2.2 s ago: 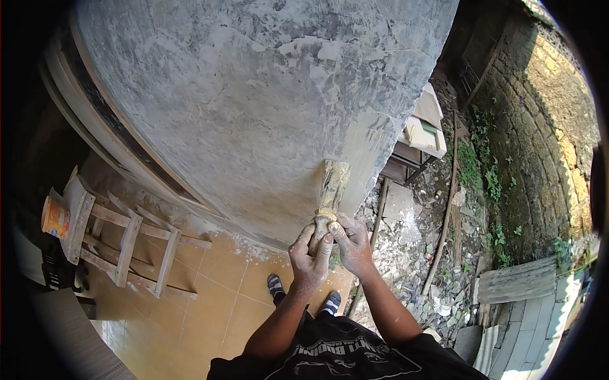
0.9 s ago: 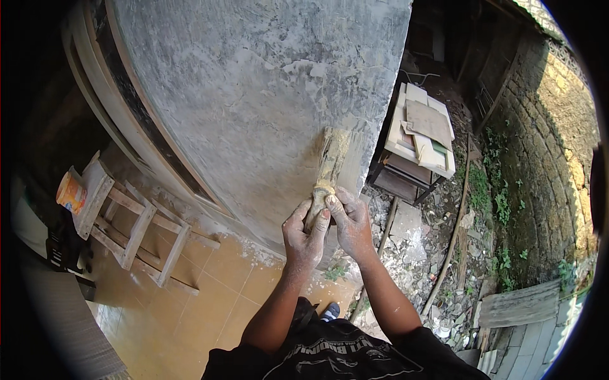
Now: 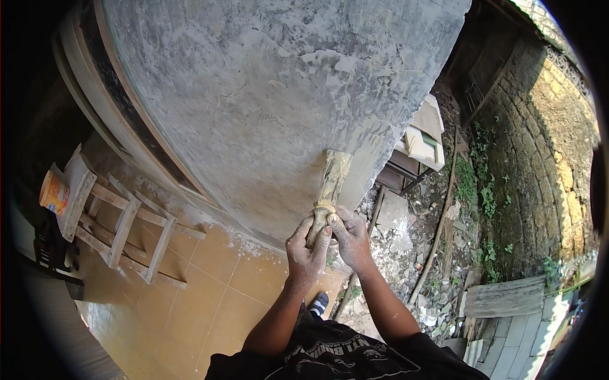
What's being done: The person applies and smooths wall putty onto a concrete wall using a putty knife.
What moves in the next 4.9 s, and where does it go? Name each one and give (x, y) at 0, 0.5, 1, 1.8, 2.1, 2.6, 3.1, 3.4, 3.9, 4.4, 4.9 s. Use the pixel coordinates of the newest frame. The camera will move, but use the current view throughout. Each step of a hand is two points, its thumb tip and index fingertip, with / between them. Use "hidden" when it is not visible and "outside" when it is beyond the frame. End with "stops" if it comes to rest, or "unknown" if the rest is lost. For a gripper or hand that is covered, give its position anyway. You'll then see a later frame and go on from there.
putty knife: (327, 198) (330, 201) (331, 179) (335, 183) (343, 174) (329, 206) (336, 193) (337, 197) (342, 205) (351, 198) (351, 202)
left hand: (328, 228)/(324, 218) (327, 227)/(324, 218) (327, 217)/(323, 205) (333, 213)/(327, 202) (332, 210)/(330, 205) (325, 232)/(322, 223) (329, 225)/(326, 215) (331, 228)/(329, 221) (339, 232)/(336, 223) (346, 231)/(343, 223) (348, 231)/(344, 224)
right hand: (330, 218)/(321, 214) (329, 221)/(324, 211) (332, 203)/(322, 197) (336, 198)/(328, 189) (340, 197)/(333, 185) (328, 222)/(322, 213) (333, 217)/(325, 209) (336, 218)/(329, 209) (340, 223)/(334, 213) (349, 219)/(343, 213) (350, 220)/(345, 211)

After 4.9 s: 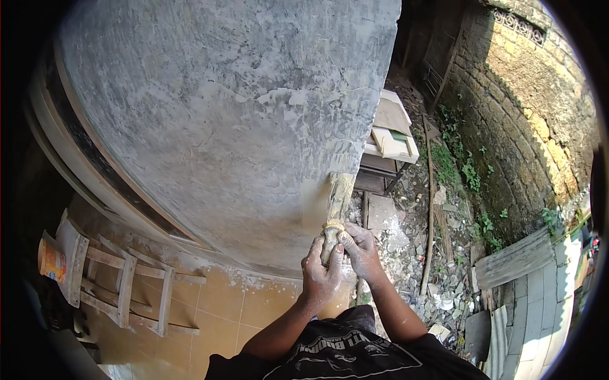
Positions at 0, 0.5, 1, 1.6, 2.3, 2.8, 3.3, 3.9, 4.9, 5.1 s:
putty knife: (335, 218) (331, 223) (328, 208) (324, 223) (326, 221) (330, 192) (326, 234) (327, 231) (329, 226) (331, 225)
left hand: (339, 245)/(334, 239) (335, 252)/(331, 241) (332, 242)/(327, 228) (328, 244)/(323, 228) (329, 242)/(322, 226) (334, 225)/(335, 213) (329, 256)/(327, 245) (331, 253)/(325, 240) (331, 251)/(328, 239) (331, 247)/(328, 234)
right hand: (339, 234)/(332, 227) (334, 239)/(328, 235) (331, 227)/(324, 223) (328, 235)/(320, 230) (330, 232)/(321, 226) (335, 216)/(327, 208) (331, 249)/(326, 246) (332, 246)/(324, 241) (333, 243)/(325, 237) (334, 240)/(326, 237)

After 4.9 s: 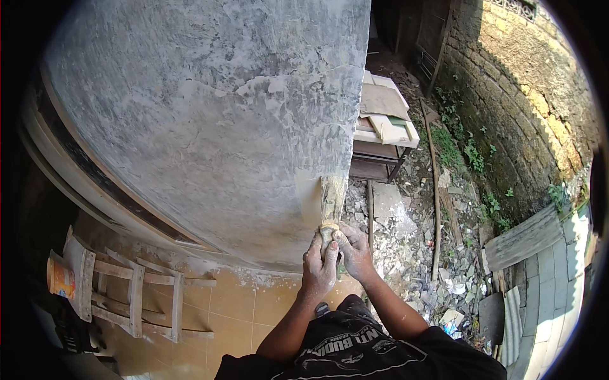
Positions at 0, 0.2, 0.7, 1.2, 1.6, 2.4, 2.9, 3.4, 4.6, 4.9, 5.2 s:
putty knife: (330, 218) (331, 217) (332, 215) (324, 228) (322, 224) (327, 233) (330, 217) (335, 227) (383, 212) (341, 230) (337, 250)
left hand: (333, 244)/(330, 232) (334, 240)/(330, 227) (336, 239)/(334, 228) (327, 251)/(327, 241) (327, 248)/(327, 239) (331, 250)/(326, 238) (335, 242)/(331, 231) (339, 247)/(334, 235) (348, 245)/(348, 242) (328, 255)/(326, 259) (305, 258)/(306, 269)
right hand: (335, 236)/(327, 230) (336, 232)/(328, 229) (338, 232)/(330, 230) (330, 243)/(324, 240) (329, 241)/(321, 238) (331, 242)/(324, 239) (337, 235)/(329, 231) (340, 237)/(333, 234) (384, 215)/(371, 216) (333, 251)/(348, 223) (331, 276)/(345, 252)

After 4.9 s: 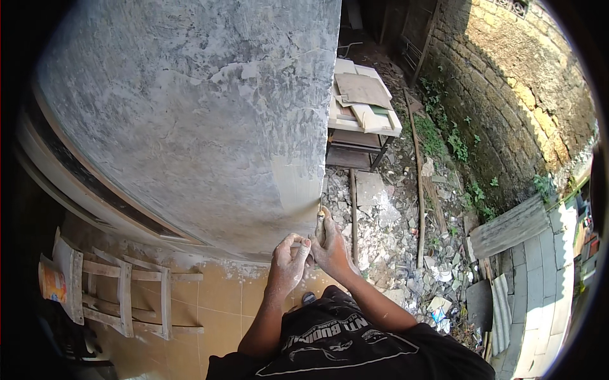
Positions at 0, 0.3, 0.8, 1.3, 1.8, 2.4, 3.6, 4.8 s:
putty knife: (321, 217) (317, 237) (318, 231) (320, 237) (295, 217) (290, 209) (283, 216) (285, 204)
left hand: (309, 242)/(307, 246) (286, 245)/(287, 257) (282, 252)/(284, 265) (302, 266)/(316, 268) (296, 238)/(299, 229) (293, 233)/(292, 225) (286, 238)/(288, 233) (287, 230)/(288, 223)
right hand: (314, 237)/(328, 209) (313, 263)/(326, 238) (311, 250)/(322, 227) (317, 259)/(310, 244) (300, 235)/(291, 229) (296, 229)/(286, 227) (289, 235)/(280, 233) (289, 224)/(277, 219)

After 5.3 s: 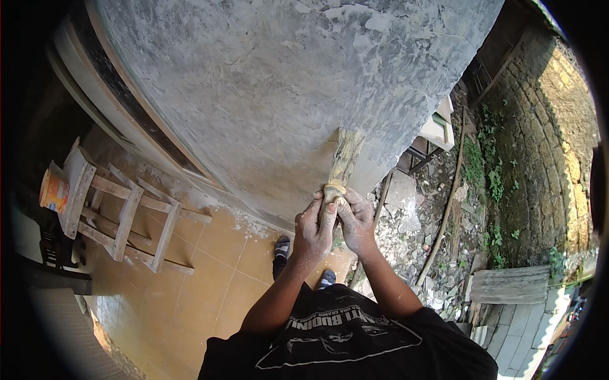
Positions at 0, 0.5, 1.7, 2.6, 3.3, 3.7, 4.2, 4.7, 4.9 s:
putty knife: (337, 180) (335, 190) (340, 189) (343, 180) (331, 173) (329, 174) (342, 196) (354, 197) (353, 200)
left hand: (330, 206)/(332, 199) (330, 208)/(332, 204) (334, 214)/(335, 207) (335, 208)/(337, 202) (329, 199)/(332, 197) (327, 195)/(332, 194) (336, 215)/(337, 209) (350, 218)/(350, 214) (349, 218)/(350, 212)
right hand: (334, 203)/(324, 191) (335, 205)/(325, 195) (339, 211)/(329, 202) (340, 204)/(331, 194) (333, 197)/(324, 190) (333, 192)/(321, 185) (342, 212)/(332, 206) (355, 216)/(347, 209) (354, 216)/(345, 211)

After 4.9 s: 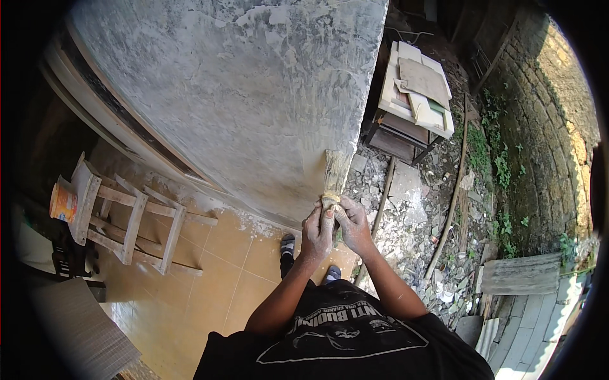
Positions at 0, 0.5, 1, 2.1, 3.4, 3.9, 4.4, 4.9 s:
putty knife: (331, 192) (366, 202) (328, 222) (299, 204) (285, 184) (289, 186) (293, 197) (293, 190)
left hand: (327, 210)/(330, 204) (346, 235)/(345, 230) (295, 212)/(296, 220) (292, 191)/(304, 212) (290, 170)/(283, 191) (298, 173)/(288, 193) (294, 181)/(294, 204) (292, 174)/(298, 196)
right hand: (331, 208)/(323, 203) (364, 211)/(354, 206) (317, 242)/(337, 224) (287, 213)/(293, 209) (267, 193)/(280, 187) (274, 193)/(289, 187) (277, 206)/(295, 205) (277, 201)/(295, 199)

